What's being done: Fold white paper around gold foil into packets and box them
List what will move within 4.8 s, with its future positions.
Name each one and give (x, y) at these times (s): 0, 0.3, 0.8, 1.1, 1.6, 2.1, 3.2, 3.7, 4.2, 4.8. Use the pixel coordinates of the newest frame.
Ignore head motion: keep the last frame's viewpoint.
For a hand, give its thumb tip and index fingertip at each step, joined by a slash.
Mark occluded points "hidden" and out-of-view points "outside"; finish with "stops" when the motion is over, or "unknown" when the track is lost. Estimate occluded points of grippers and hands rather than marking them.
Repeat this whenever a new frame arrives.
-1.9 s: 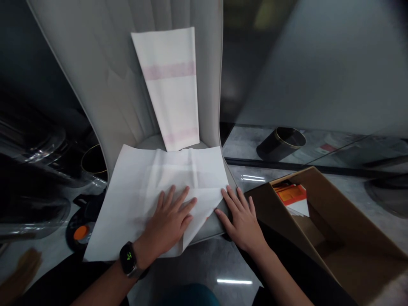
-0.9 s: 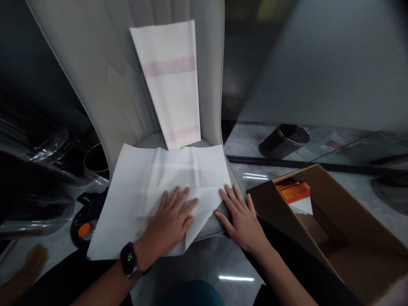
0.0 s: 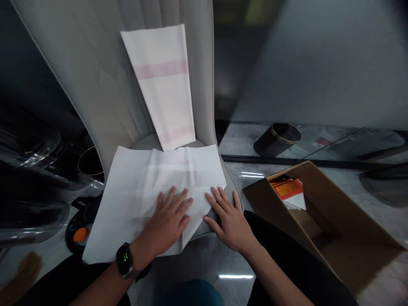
right hand: (205, 217)/(206, 193) (205, 216)/(205, 191) (214, 205)/(219, 182) (210, 214)/(214, 190) (205, 209)/(206, 191) (205, 206)/(207, 187) (195, 223)/(199, 197) (195, 238)/(201, 205) (194, 260)/(194, 221) (188, 296)/(181, 244)

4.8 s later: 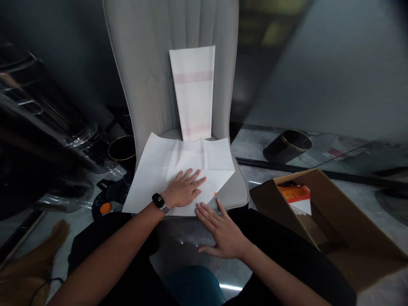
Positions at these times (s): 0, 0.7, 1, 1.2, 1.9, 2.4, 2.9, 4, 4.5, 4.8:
left hand: (200, 190)/(206, 178) (206, 187)/(205, 182) (210, 191)/(210, 180) (208, 192)/(210, 180) (207, 200)/(208, 183) (206, 202)/(210, 189) (212, 210)/(214, 190) (206, 190)/(205, 174) (210, 168)/(211, 160) (208, 156)/(209, 149)
right hand: (199, 247)/(196, 208) (222, 148)/(225, 149) (222, 143)/(223, 144) (209, 154)/(206, 153) (222, 151)/(227, 154) (230, 163)/(232, 159) (234, 158)/(234, 158) (233, 161)/(228, 157) (225, 162)/(220, 157) (225, 163)/(219, 157)

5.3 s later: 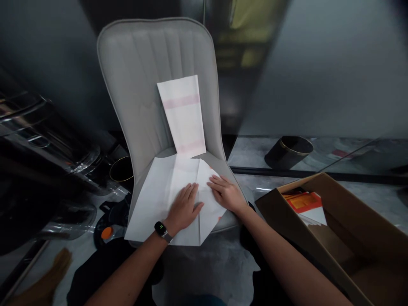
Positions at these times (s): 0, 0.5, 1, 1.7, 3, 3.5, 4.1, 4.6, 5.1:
left hand: (203, 203)/(200, 184) (201, 202)/(202, 187) (202, 203)/(201, 188) (202, 202)/(201, 189) (200, 201)/(208, 191) (210, 195)/(209, 191) (208, 192)/(212, 185) (207, 192)/(212, 184) (202, 191)/(212, 184)
right hand: (214, 188)/(205, 184) (219, 191)/(210, 188) (217, 192)/(208, 188) (216, 193)/(208, 189) (226, 193)/(220, 187) (234, 193)/(229, 187) (238, 192)/(234, 188) (223, 194)/(219, 183) (227, 189)/(221, 178)

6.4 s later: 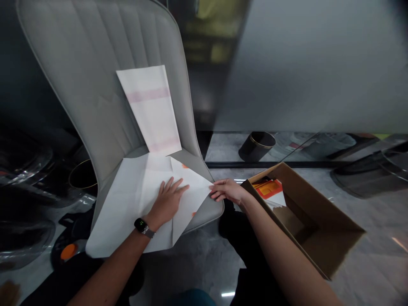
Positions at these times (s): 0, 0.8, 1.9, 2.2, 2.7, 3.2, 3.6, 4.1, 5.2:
left hand: (175, 195)/(188, 187) (184, 196)/(188, 188) unknown
right hand: (207, 188)/(210, 188) (209, 186)/(211, 187) (190, 206)/(195, 180) (191, 205)/(195, 181) (192, 202)/(196, 180) (167, 177)/(173, 163) (164, 172)/(172, 159) (199, 193)/(202, 174) (203, 188)/(208, 188)

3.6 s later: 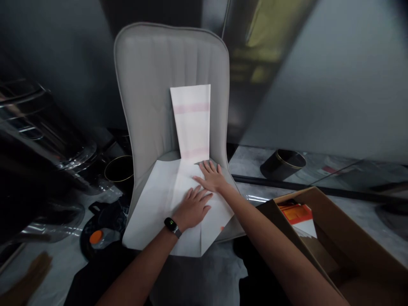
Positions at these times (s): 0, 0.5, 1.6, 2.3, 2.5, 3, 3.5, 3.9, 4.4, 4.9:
large white paper sheet with orange marks: (180, 203) (180, 201) (182, 202) (181, 231) (175, 240) (192, 252) (198, 248) (194, 232) (183, 204) (184, 212)
left hand: (211, 206)/(214, 196) (210, 206)/(213, 195) (211, 208)/(214, 198) (186, 242)/(188, 225) (176, 235)/(173, 214) (165, 206)/(158, 195) (170, 209)/(166, 207) (165, 188)/(162, 172) (194, 213)/(191, 193) (188, 218)/(186, 197)
right hand: (194, 176)/(201, 164) (227, 202)/(230, 184) (234, 198)/(237, 199) (245, 262)/(250, 258) (231, 304)/(236, 300) outside/(260, 286) (271, 281)/(267, 264) (262, 256)/(261, 243) (228, 244)/(231, 237) (184, 163)/(189, 155)

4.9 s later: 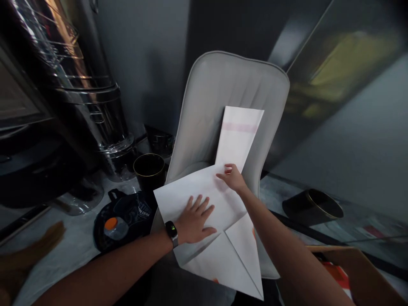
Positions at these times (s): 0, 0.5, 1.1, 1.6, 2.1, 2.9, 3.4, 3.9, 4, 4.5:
large white paper sheet with orange marks: (210, 223) (204, 228) (204, 225) stops
left hand: (217, 230)/(215, 207) (195, 199)/(196, 189) (196, 197)/(196, 184) (195, 197)/(195, 181) (194, 197)/(194, 181) (198, 196)/(194, 183) (199, 198)/(194, 183) (186, 192)/(186, 181) (179, 191)/(177, 182) (160, 198)/(155, 202)
right hand: (218, 173)/(223, 166) (218, 197)/(209, 193) (211, 203)/(202, 196) (213, 206)/(203, 197) (213, 206)/(204, 198) (201, 198)/(197, 188) (221, 193)/(223, 189) (220, 194)/(222, 189) (219, 195)/(223, 189) (215, 197)/(220, 187)

